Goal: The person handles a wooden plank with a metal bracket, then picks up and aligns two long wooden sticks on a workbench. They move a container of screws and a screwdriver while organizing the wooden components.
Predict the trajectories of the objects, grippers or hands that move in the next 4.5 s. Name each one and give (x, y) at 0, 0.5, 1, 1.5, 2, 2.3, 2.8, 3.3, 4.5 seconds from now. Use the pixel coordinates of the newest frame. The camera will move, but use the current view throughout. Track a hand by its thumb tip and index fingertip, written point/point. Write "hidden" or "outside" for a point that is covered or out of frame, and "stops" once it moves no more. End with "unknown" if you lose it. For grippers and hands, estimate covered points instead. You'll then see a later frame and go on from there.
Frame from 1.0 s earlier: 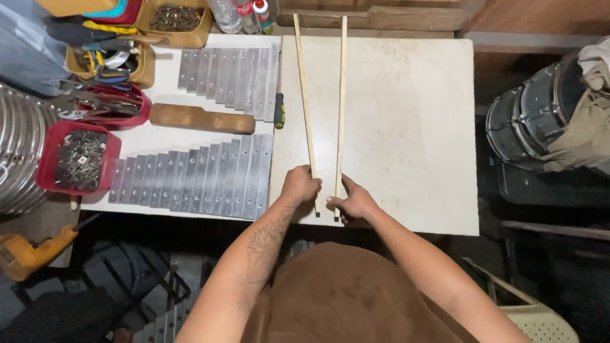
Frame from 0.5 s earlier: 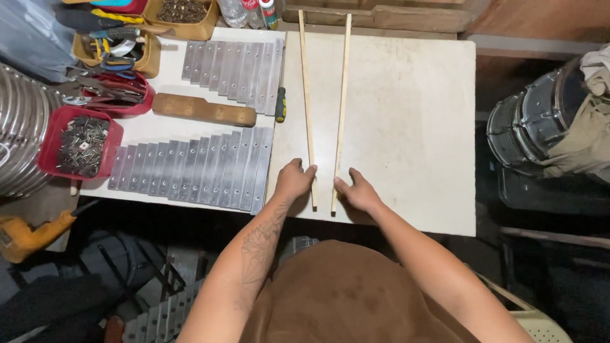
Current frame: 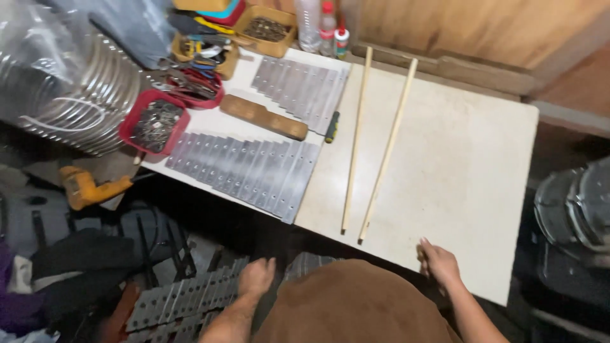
short brown wooden plank: (264, 117) (264, 117) (264, 117) (265, 118) (283, 97) (342, 165) (367, 250) (366, 247) (361, 245)
left hand: (273, 259)/(266, 271) (264, 256)/(257, 257) (197, 195)/(196, 197) (280, 123)/(285, 118) (285, 109)/(302, 92) (337, 186)/(345, 145) (319, 242)/(318, 226) (316, 237)/(321, 226) (315, 235)/(319, 223)
right hand: (421, 237)/(418, 256) (401, 206)/(409, 226) (391, 201)/(393, 222) (414, 268)/(402, 289) (421, 262)/(413, 277) (403, 212)/(415, 204) (410, 276)/(415, 260) (410, 270)/(410, 255) (404, 267)/(405, 253)

